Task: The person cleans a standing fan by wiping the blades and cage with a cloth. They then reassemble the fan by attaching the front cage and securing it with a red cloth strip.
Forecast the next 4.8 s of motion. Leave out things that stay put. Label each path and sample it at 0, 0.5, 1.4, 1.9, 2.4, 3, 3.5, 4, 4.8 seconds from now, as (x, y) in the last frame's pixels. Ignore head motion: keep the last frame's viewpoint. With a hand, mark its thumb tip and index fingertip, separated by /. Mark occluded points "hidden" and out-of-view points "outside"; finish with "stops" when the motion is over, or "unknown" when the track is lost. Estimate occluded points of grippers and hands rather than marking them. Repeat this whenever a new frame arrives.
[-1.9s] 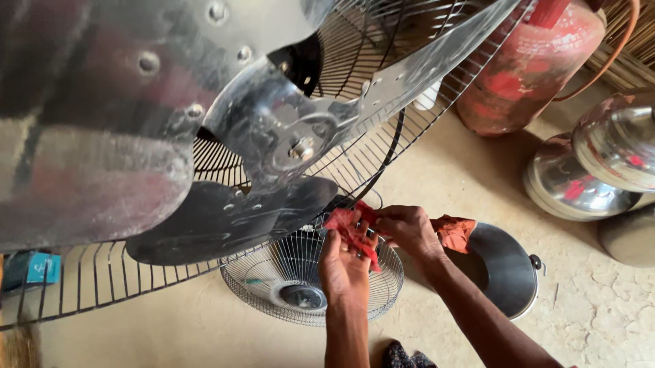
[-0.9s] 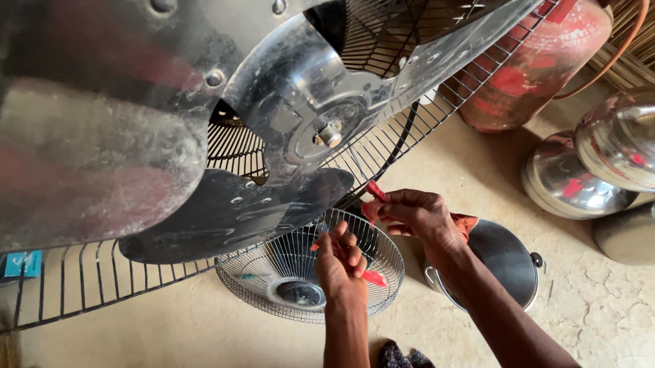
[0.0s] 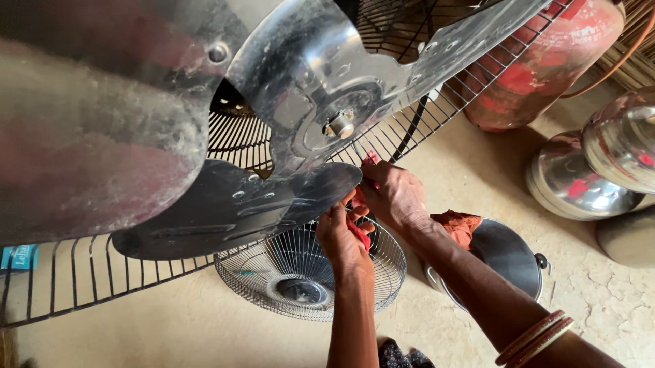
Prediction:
red cloth strip: (358, 227) (355, 235) (350, 233) (356, 189) (363, 199) (354, 192) (341, 223) (346, 229) (357, 251)
left hand: (334, 199)/(346, 190) (335, 202)/(348, 197) (329, 205)/(340, 192) (335, 200)/(347, 193) (344, 184)/(357, 174) (338, 203)/(350, 193) (360, 240)/(360, 227) (322, 239)/(319, 222) (311, 243)/(315, 225)
right hand: (360, 183)/(361, 177) (364, 188)/(362, 176) (359, 169)/(364, 161) (362, 191)/(356, 189) (367, 178)/(360, 173) (375, 181)/(374, 174) (340, 212)/(336, 216) (340, 215)/(335, 211) (324, 207)/(324, 208)

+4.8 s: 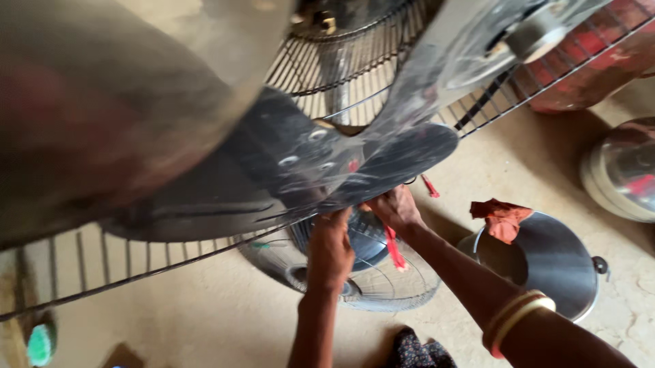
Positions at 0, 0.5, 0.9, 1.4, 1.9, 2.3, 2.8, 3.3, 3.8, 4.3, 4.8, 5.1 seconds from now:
front wire fan cage: (343, 261) (330, 287) (339, 308) outside outside outside hidden hidden hidden hidden hidden hidden
red cloth strip: (392, 243) (392, 302) (400, 328) (432, 323) outside outside hidden hidden hidden hidden hidden hidden
left hand: (342, 229)/(349, 209) (345, 246)/(340, 223) (344, 284)/(334, 279) (362, 323)/(338, 324) outside unknown
right hand: (360, 189)/(359, 191) (351, 240)/(350, 234) (354, 280)/(350, 278) (410, 292)/(394, 288) outside/(427, 363) outside unknown

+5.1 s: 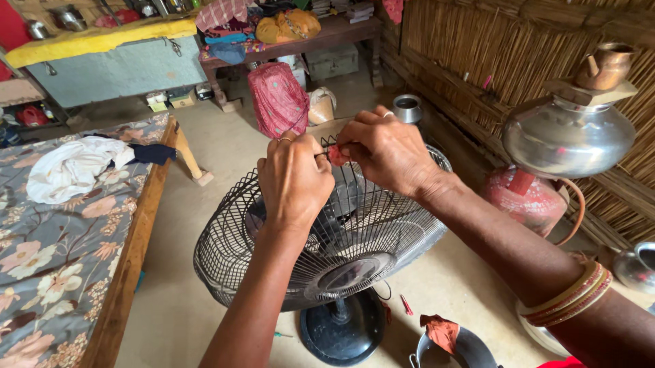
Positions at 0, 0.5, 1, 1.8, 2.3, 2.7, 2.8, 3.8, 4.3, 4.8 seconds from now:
red cloth strip: (338, 155) (406, 206) (380, 195) (385, 180) (386, 182) (389, 183) (388, 182) (389, 181) (389, 176) (387, 170)
left hand: (318, 157)/(315, 158) (318, 155)/(313, 151) (322, 153)/(317, 153) (318, 152)/(314, 151) (321, 154)/(318, 144) (326, 153)/(320, 142) (327, 154)/(319, 143) (324, 155)/(317, 146) stops
right hand: (348, 153)/(344, 144) (341, 151)/(345, 138) (346, 149)/(343, 141) (336, 130)/(335, 128) (342, 146)/(328, 143) (336, 142)/(327, 136) (333, 144)/(323, 136) (337, 140)/(323, 135) (336, 142)/(327, 137) (327, 144)/(318, 138)

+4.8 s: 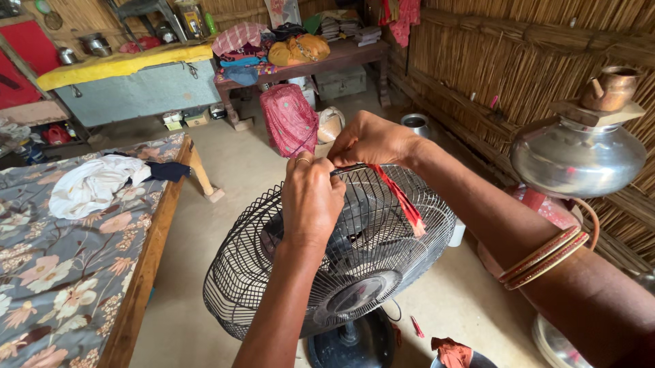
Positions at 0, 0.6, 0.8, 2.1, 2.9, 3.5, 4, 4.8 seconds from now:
red cloth strip: (395, 190) (391, 186) (392, 188) (390, 184) (383, 180) (382, 184) (384, 181) (378, 184)
left hand: (332, 178)/(328, 170) (333, 179)/(328, 171) (334, 179)/(328, 171) (338, 180)/(331, 171) (337, 181)/(330, 171) (332, 184)/(326, 165) (337, 188)/(334, 167) (336, 195)/(332, 172)
right hand: (338, 165)/(329, 159) (342, 153)/(335, 146) (343, 157)/(332, 153) (347, 165)/(334, 161) (338, 164)/(329, 156) (339, 166)/(332, 158) (343, 160)/(330, 162) (343, 173)/(328, 164)

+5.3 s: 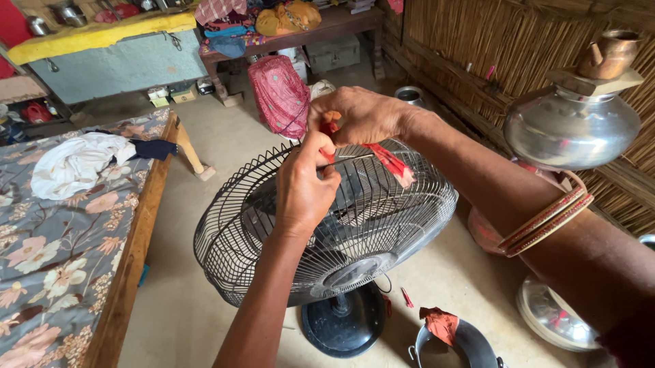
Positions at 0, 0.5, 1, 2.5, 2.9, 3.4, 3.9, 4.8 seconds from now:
red cloth strip: (377, 153) (392, 156) (398, 156) (354, 148) (336, 154) (352, 143) (333, 155) (349, 141)
left hand: (329, 168)/(326, 149) (329, 163)/(327, 144) (326, 155)/(323, 144) (328, 151)/(327, 147) (325, 153)/(327, 147) (324, 152)/(325, 147) (324, 154)/(330, 144) (332, 148)/(336, 141)
right hand: (332, 148)/(321, 133) (331, 152)/(319, 139) (333, 151)/(320, 145) (337, 155)/(326, 143) (345, 154)/(331, 142) (343, 161)/(341, 152) (341, 165)/(346, 150) (349, 114)/(348, 115)

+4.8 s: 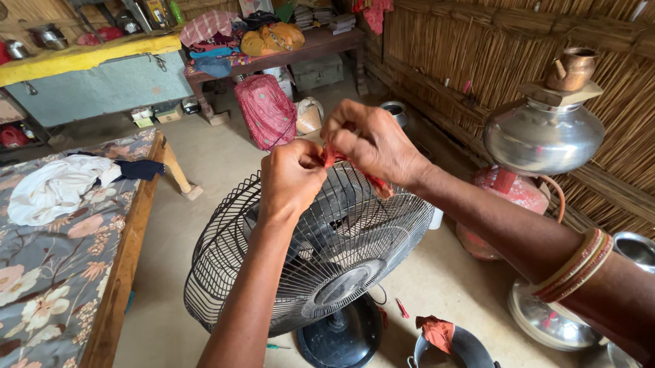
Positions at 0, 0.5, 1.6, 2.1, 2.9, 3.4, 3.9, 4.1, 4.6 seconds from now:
red cloth strip: (338, 158) (346, 163) (310, 158) (304, 154) (306, 155) (310, 156) stops
left hand: (322, 165)/(325, 159) (329, 165)/(327, 161) (300, 142)/(305, 142) (287, 141)/(284, 131) (289, 139)/(283, 136) (290, 135)/(283, 131) (297, 134)/(292, 127) (298, 133)/(296, 126) (303, 138)/(302, 146)
right hand: (337, 134)/(336, 134) (330, 115)/(328, 130) (331, 144)/(336, 155) (319, 140)/(322, 150) (323, 152)/(318, 153) (330, 165)/(333, 168) (337, 178)/(332, 183) (340, 149)/(334, 155) (312, 137)/(313, 140)

